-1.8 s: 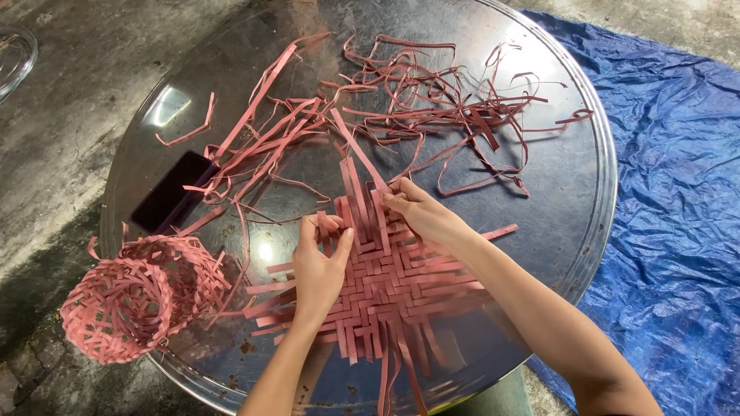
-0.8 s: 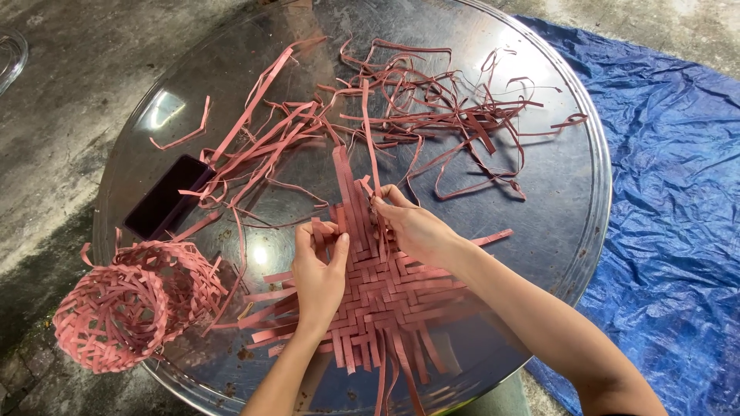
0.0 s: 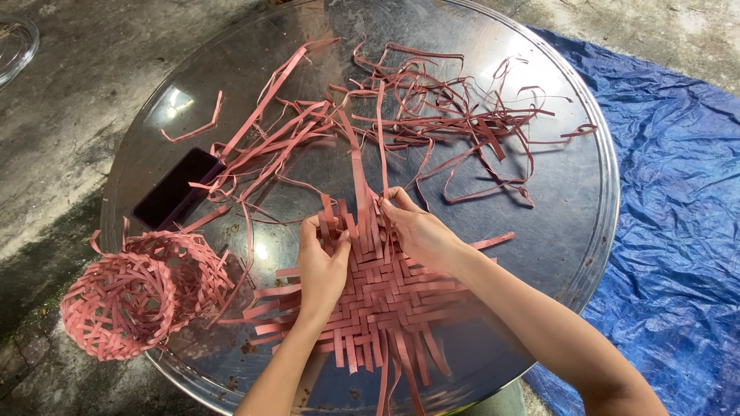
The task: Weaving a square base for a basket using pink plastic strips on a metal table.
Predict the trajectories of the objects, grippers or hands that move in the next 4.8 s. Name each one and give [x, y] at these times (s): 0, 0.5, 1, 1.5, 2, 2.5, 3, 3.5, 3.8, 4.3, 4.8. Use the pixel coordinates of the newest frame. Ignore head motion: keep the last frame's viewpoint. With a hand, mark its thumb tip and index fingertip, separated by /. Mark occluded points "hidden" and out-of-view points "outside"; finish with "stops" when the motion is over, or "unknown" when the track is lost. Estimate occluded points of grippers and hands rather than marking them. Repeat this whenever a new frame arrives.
pink plastic strip: [383, 158] [382, 161] [372, 162] [401, 145] [382, 159] [379, 150] [359, 187] [363, 226] [372, 226] stops
left hand: [341, 234]/[333, 227] [346, 238]/[341, 220] [367, 240]/[356, 215] [357, 236]/[347, 216] [357, 237]/[346, 217] [357, 237]/[349, 218] [358, 243]/[364, 233] [361, 244]/[369, 233] [355, 233]/[341, 210] [357, 237]/[313, 197] [399, 305]/[358, 229]
right hand: [383, 202]/[382, 203] [385, 204]/[382, 203] [377, 211]/[375, 214] [399, 189]/[396, 196] [395, 203]/[394, 207] [398, 198]/[393, 201] [397, 212]/[391, 218] [408, 222]/[396, 234] [408, 224]/[405, 238] [418, 218]/[414, 223] [413, 216]/[409, 223]

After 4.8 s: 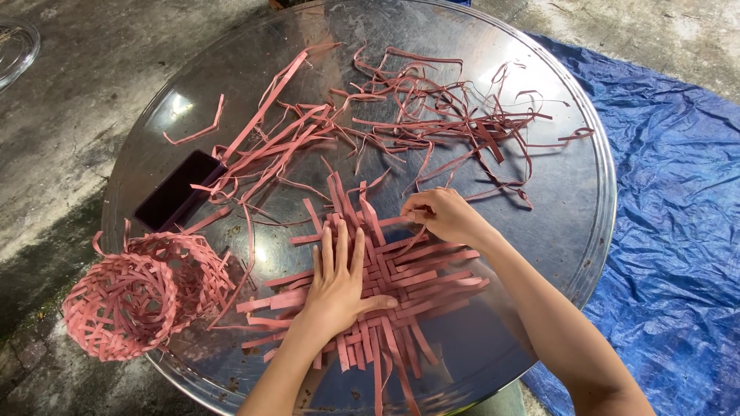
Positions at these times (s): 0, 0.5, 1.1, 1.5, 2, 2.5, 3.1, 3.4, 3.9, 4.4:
pink woven basket base: [369, 288] [368, 284] [358, 282] [358, 282] [358, 283] [358, 282] [356, 282] [356, 281] [364, 279] [365, 281]
left hand: [400, 305]/[360, 229] [400, 296]/[356, 223] [319, 240]/[321, 235] [327, 248]/[324, 236] [322, 252]/[319, 237] [321, 254]/[314, 239] [321, 258]/[314, 234] [333, 251]/[313, 219] [331, 245]/[314, 222] [371, 261]/[356, 222]
right hand: [414, 217]/[410, 224] [409, 201]/[403, 200] [354, 297]/[347, 279] [332, 336]/[319, 306] [326, 329]/[328, 310] [324, 327]/[323, 308] [322, 324]/[315, 308] [353, 260]/[354, 255] [402, 234]/[395, 218] [397, 232]/[393, 228]

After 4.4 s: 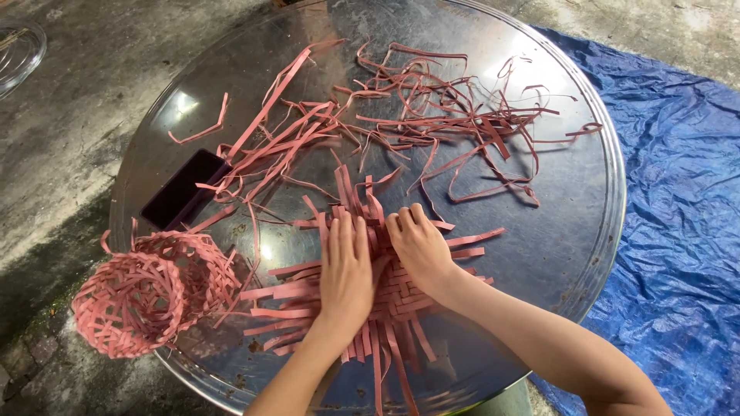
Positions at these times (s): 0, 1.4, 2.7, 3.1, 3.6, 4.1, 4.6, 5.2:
pink plastic strip: [375, 224] [373, 235] [365, 239] [366, 236] [360, 241] [359, 242] [360, 242] [353, 242]
left hand: [376, 260]/[361, 220] [386, 261]/[343, 215] [363, 250]/[344, 215] [377, 287]/[341, 214] [375, 292]/[339, 215] [371, 289]/[346, 217] [373, 289]/[351, 221] [350, 304]/[324, 243]
right hand: [402, 230]/[398, 227] [402, 234]/[403, 230] [379, 252]/[367, 240] [386, 255]/[372, 232] [376, 253]/[373, 232] [374, 252]/[376, 242] [379, 254]/[380, 247] [382, 262]/[376, 240]

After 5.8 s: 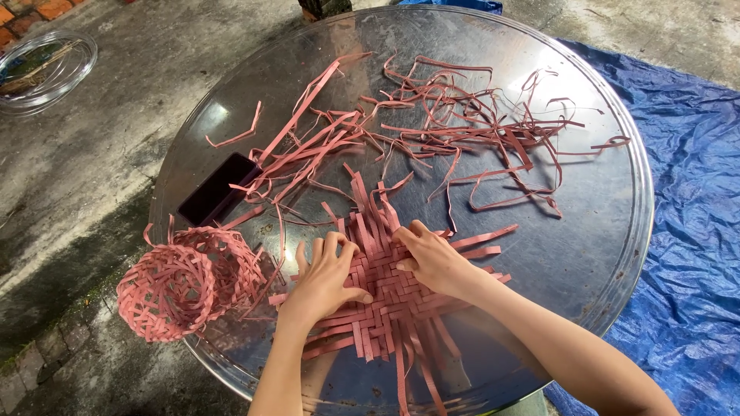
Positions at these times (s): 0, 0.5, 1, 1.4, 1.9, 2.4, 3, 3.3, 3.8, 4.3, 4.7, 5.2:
pink woven basket base: [384, 280] [386, 280] [385, 281] [386, 280] [388, 283] [388, 284] [387, 286] [386, 286] [385, 286] [386, 287] [383, 292] [380, 294]
left hand: [369, 302]/[354, 258] [370, 297]/[356, 259] [347, 244]/[332, 226] [352, 249]/[339, 225] [354, 243]/[340, 219] [352, 244]/[353, 221] [362, 246]/[353, 236] [365, 243]/[349, 232] [364, 241]/[366, 234] [360, 238]/[363, 235] [359, 235]/[353, 226] [367, 239]/[356, 215]
right hand: [400, 266]/[397, 244] [397, 266]/[395, 245] [397, 265]/[397, 245] [399, 266]/[400, 247] [402, 262]/[408, 245] [401, 257]/[406, 245] [399, 256]/[404, 247] [400, 255]/[403, 246] [403, 242]/[405, 208] [405, 237]/[400, 219] [399, 234]/[397, 228] [395, 233]/[391, 225]

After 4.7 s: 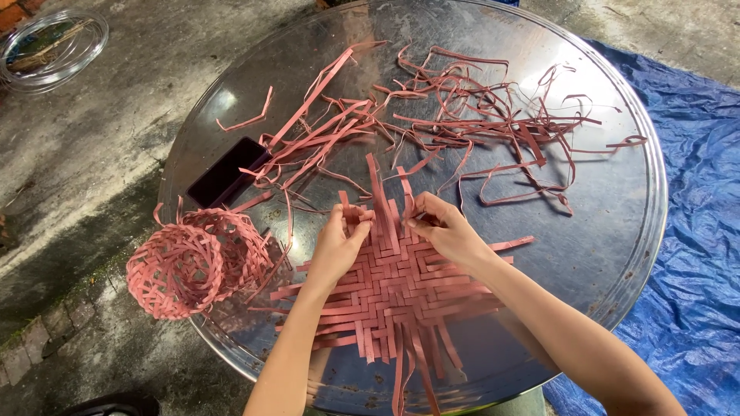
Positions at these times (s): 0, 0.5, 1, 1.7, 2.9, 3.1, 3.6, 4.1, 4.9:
pink woven basket base: [390, 281] [387, 283] [387, 284] [387, 289] [384, 284] [383, 285] [375, 288] [370, 274] [394, 281]
pink plastic strip: hidden hidden hidden hidden hidden hidden hidden [347, 137] [447, 145]
left hand: [368, 223]/[362, 214] [376, 227]/[366, 203] [377, 228]/[368, 204] [383, 234]/[370, 217] [381, 214]/[370, 214] [378, 213]/[366, 213] [369, 216]/[360, 214] [363, 203]/[355, 213] [381, 207]/[368, 206]
right hand: [409, 224]/[407, 218] [404, 223]/[401, 214] [405, 222]/[403, 217] [398, 232]/[401, 231] [402, 236]/[393, 217] [415, 215]/[408, 203] [392, 156]/[390, 146] [367, 142]/[370, 147] [500, 129]/[500, 118]

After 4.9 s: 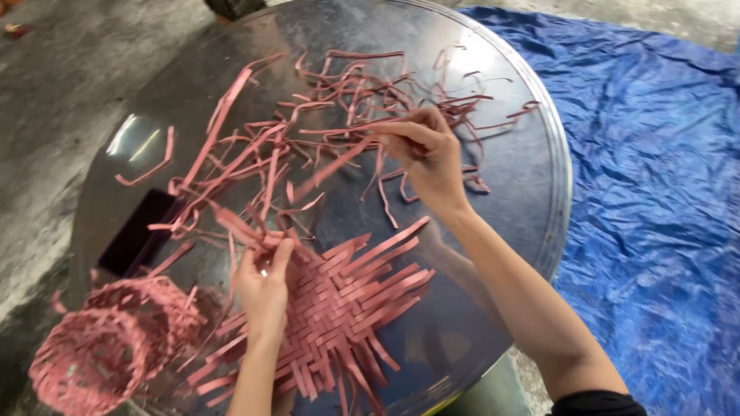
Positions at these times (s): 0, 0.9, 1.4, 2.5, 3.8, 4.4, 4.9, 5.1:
pink plastic strip: [336, 164] [255, 190] [283, 267] [285, 265] [298, 264] stops
left hand: [295, 238]/[283, 239] [304, 243]/[296, 270] [303, 249]/[299, 249] [325, 322]/[279, 250] [326, 317]/[291, 267] [322, 317]/[295, 275] [304, 321]/[293, 276] [313, 319]/[294, 276]
right hand: [384, 136]/[379, 126] [342, 190]/[331, 182] [343, 223]/[337, 227] [333, 238]/[333, 230] [343, 308]/[313, 257] [345, 313]/[320, 266] [340, 314]/[323, 274] [340, 314]/[322, 272]

